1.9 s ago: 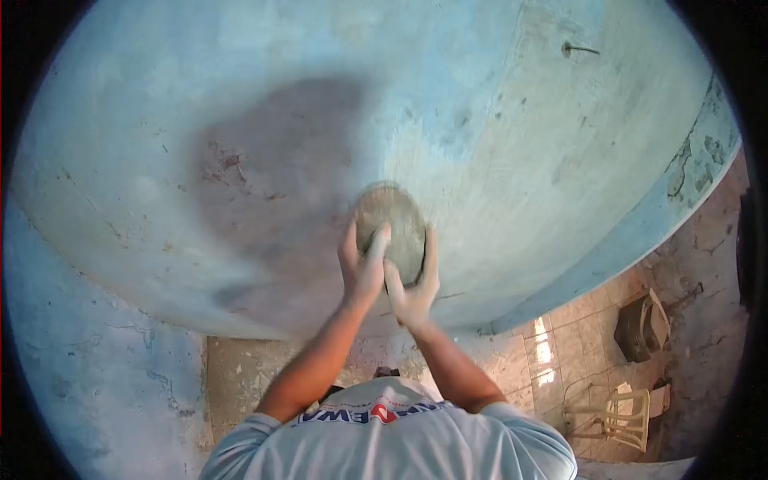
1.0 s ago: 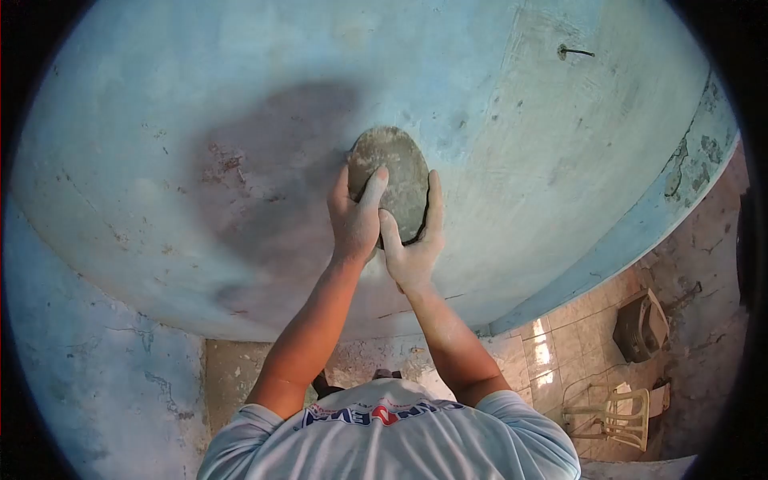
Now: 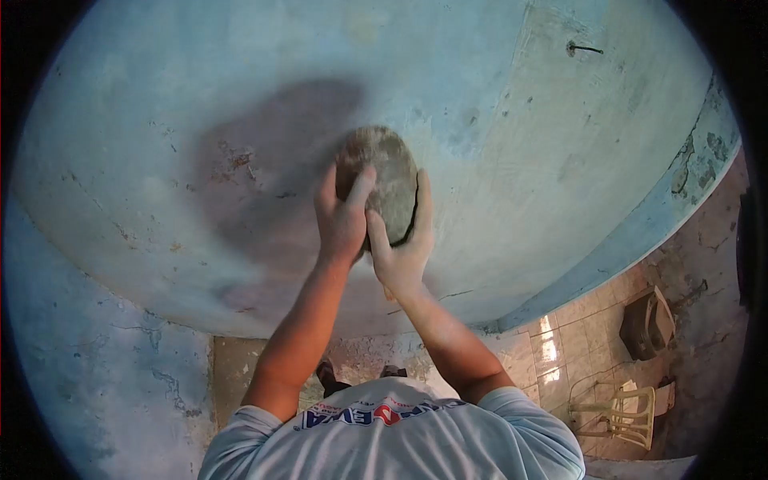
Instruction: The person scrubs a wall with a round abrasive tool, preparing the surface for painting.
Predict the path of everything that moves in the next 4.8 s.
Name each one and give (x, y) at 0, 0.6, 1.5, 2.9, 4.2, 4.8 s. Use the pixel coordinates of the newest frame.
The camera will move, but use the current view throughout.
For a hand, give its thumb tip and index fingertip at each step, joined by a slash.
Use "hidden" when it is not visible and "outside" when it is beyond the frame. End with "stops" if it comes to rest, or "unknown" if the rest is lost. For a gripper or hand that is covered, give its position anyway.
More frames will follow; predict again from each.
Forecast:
oval gray abrasive scrubbing stone: (377, 185) (373, 182) (376, 209) (382, 260) (383, 202) (385, 175)
left hand: (368, 172)/(369, 162) (364, 165)/(367, 155) (368, 195)/(368, 183) (374, 250)/(370, 239) (374, 189)/(374, 178) (377, 165)/(378, 157)
right hand: (376, 216)/(423, 175) (371, 218)/(421, 179) (378, 238)/(421, 197) (379, 283)/(412, 251) (383, 229)/(429, 188) (385, 210)/(434, 168)

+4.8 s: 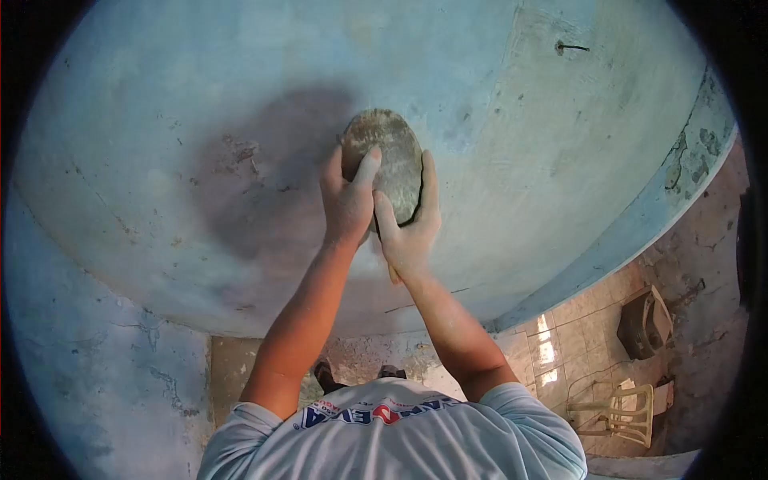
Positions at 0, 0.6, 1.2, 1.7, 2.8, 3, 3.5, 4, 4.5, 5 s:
oval gray abrasive scrubbing stone: (383, 168) (381, 173) (383, 198) (376, 178) (380, 192) (386, 262) (388, 254) (389, 244) (387, 224) (387, 217)
left hand: (376, 158)/(376, 151) (370, 157)/(373, 147) (374, 184)/(374, 176) (365, 159)/(369, 151) (372, 176)/(372, 166) (381, 251)/(379, 240) (383, 243)/(380, 230) (382, 225)/(378, 211) (378, 211)/(377, 198) (380, 199)/(378, 187)
right hand: (383, 201)/(429, 162) (380, 205)/(428, 165) (382, 224)/(425, 185) (375, 207)/(420, 166) (379, 221)/(424, 181) (386, 283)/(413, 253) (388, 271)/(420, 240) (391, 268)/(424, 235) (387, 249)/(424, 211) (388, 244)/(427, 205)

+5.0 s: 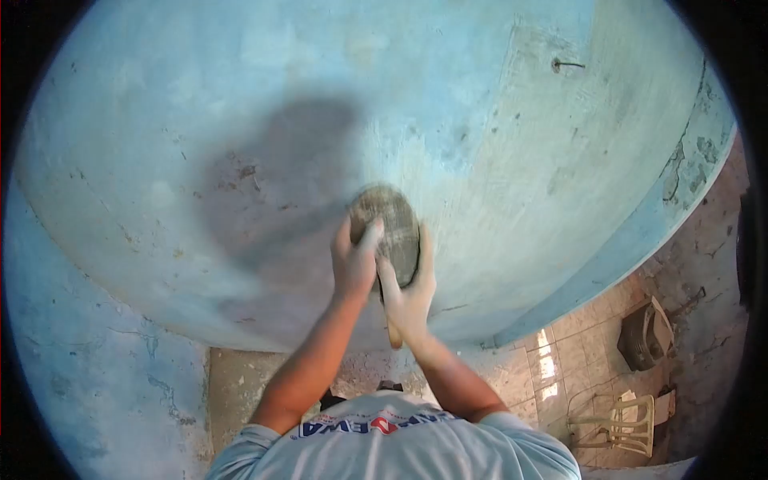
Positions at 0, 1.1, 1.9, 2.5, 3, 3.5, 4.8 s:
oval gray abrasive scrubbing stone: (385, 236) (384, 243) (377, 182) (378, 181) (382, 186) (389, 174) (385, 264)
left hand: (379, 219)/(377, 206) (376, 239)/(371, 223) (369, 177)/(369, 161) (367, 169)/(370, 159) (373, 183)/(376, 171) (379, 163)/(383, 150) (380, 257)/(376, 245)
right hand: (386, 262)/(425, 224) (387, 265)/(421, 227) (380, 210)/(421, 168) (380, 212)/(426, 170) (385, 217)/(430, 175) (391, 202)/(434, 160) (388, 284)/(419, 253)

